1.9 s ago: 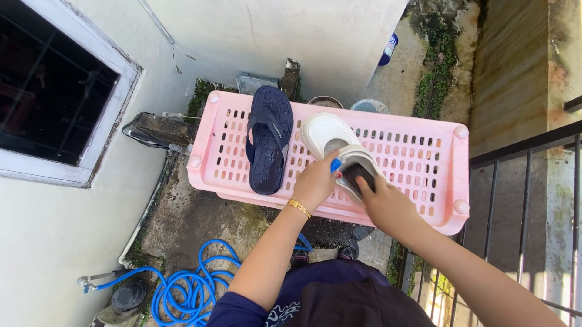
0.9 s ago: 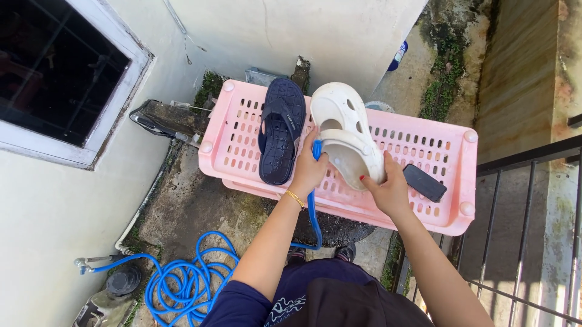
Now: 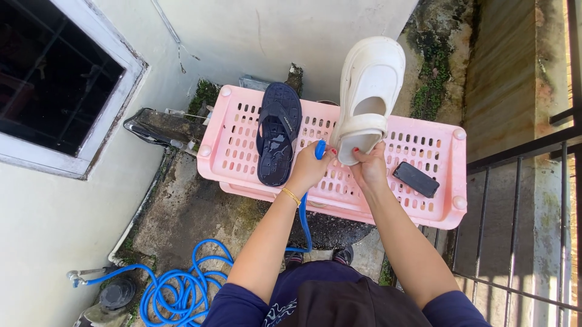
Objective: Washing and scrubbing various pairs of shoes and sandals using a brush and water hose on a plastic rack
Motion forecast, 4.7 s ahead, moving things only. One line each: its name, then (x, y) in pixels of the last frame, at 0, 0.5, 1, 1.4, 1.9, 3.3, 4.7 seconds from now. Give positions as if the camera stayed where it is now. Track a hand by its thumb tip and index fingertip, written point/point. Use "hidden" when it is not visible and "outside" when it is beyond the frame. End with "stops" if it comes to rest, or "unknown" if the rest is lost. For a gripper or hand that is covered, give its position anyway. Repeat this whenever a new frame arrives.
white clog: (368, 98) (441, 78) (549, 293) outside outside outside hidden
blue water hose: (320, 150) (338, 156) (428, 237) outside outside outside outside
left hand: (332, 152)/(332, 150) (351, 162)/(350, 159) (444, 253)/(440, 246) outside outside outside outside
right hand: (352, 149)/(370, 135) (409, 133)/(454, 126) outside outside outside outside unknown

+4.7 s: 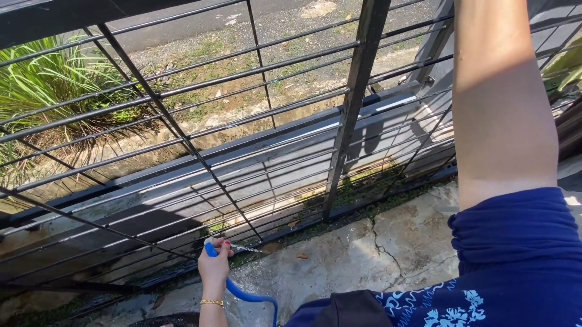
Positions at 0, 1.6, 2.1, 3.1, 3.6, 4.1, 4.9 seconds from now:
white clog: hidden hidden (193, 304) outside outside outside outside
blue water hose: (211, 250) (220, 272) outside outside outside outside outside
left hand: (226, 242)/(226, 241) (236, 263)/(230, 259) outside outside outside outside outside

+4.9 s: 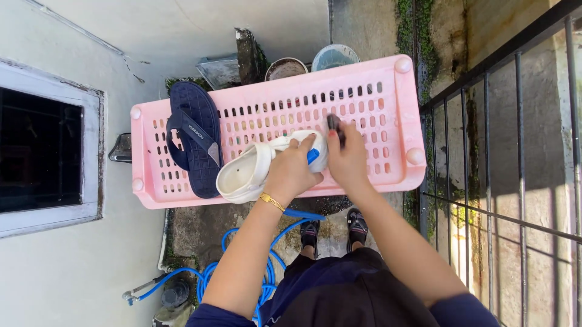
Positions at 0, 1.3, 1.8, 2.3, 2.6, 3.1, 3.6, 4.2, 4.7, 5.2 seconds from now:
white clog: (268, 165) (274, 168) (272, 169) (270, 170) (270, 166) (270, 166) (263, 174) (249, 184) (273, 170) (426, 189)
black scrub brush: (336, 129) (340, 161) (334, 141) (322, 123) (330, 154) (327, 119) (360, 146) (342, 171) (363, 174) (363, 174)
blue water hose: (313, 155) (313, 158) (309, 164) (307, 161) (305, 156) (304, 155) (288, 176) (268, 209) (291, 211) (296, 222)
left hand: (322, 179)/(315, 140) (324, 177)/(313, 137) (318, 182)/(313, 141) (318, 178)/(309, 138) (319, 179)/(310, 138) (319, 179)/(309, 138) (304, 191)/(296, 141) (286, 209)/(271, 177) (297, 206)/(305, 185) (325, 229)/(316, 197)
right hand: (332, 141)/(337, 136) (334, 159)/(339, 153) (331, 142)/(333, 137) (322, 129)/(324, 128) (324, 158)/(332, 149) (326, 128)/(329, 125) (353, 157)/(365, 140) (330, 180)/(338, 146) (328, 179)/(315, 158) (438, 262)/(514, 244)

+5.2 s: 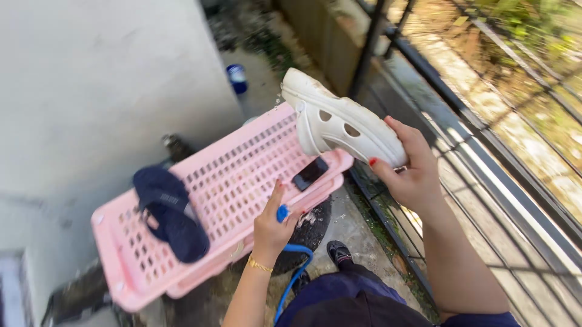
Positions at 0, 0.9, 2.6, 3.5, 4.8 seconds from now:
white clog: (341, 121) outside hidden hidden hidden
blue water hose: (282, 213) (484, 290) outside (198, 271) outside
left hand: (306, 209)/(287, 185) (499, 313)/(496, 288) outside (204, 255)/(211, 257) outside
right hand: (372, 160)/(390, 120) outside unknown

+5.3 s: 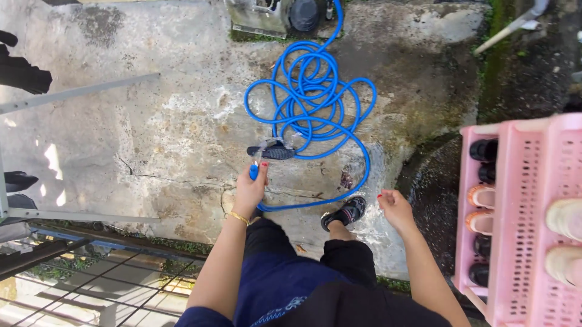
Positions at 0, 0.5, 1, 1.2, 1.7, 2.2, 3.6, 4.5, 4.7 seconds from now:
blue water hose: (254, 172) (233, 172) (240, 173) (247, 162) (374, 136) outside outside outside outside
navy flip-flop: (271, 151) (271, 151) (269, 152) (278, 145) (414, 140) outside outside outside outside
left hand: (263, 164)/(265, 173) (242, 170)/(239, 169) (241, 174)/(242, 173) (248, 162)/(248, 159) (366, 139)/(386, 122) outside outside outside outside
right hand: (377, 199)/(380, 193) (295, 168)/(298, 162) (289, 164)/(286, 163) (287, 155)/(284, 156) (458, 177)/(458, 173) outside outside outside outside

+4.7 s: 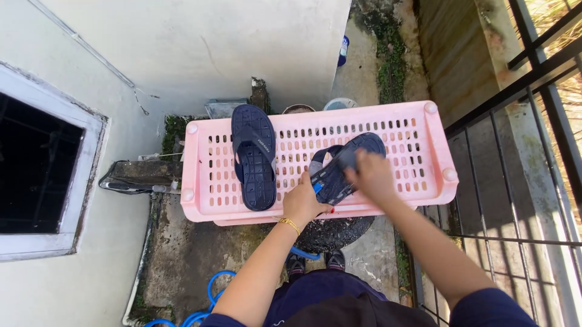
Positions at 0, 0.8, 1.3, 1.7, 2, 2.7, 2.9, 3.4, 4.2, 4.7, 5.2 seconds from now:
black scrub brush: (348, 162) (386, 153) (335, 186) (334, 178) (332, 176) (328, 177) (375, 140) (332, 169) (367, 138) (321, 161) (379, 137)
navy flip-flop: (346, 169) (346, 170) (350, 167) (350, 167) (350, 165) (350, 166) (346, 168) (350, 166) (342, 160) (360, 155) (348, 165)
left hand: (332, 212)/(309, 179) (333, 212)/(314, 177) (331, 212)/(313, 178) (331, 211)/(314, 177) (331, 211)/(314, 177) (332, 212)/(314, 177) (333, 212)/(315, 177) (332, 210)/(312, 176) (338, 202)/(323, 180) (334, 210)/(319, 172) (339, 203)/(313, 170)
right hand: (346, 172)/(358, 157) (380, 159)/(397, 147) (332, 195)/(343, 177) (335, 189)/(342, 170) (336, 180)/(346, 162) (327, 189)/(337, 170) (371, 148)/(388, 134) (332, 179)/(343, 162) (347, 145)/(371, 142) (329, 168)/(324, 146) (372, 145)/(391, 129)

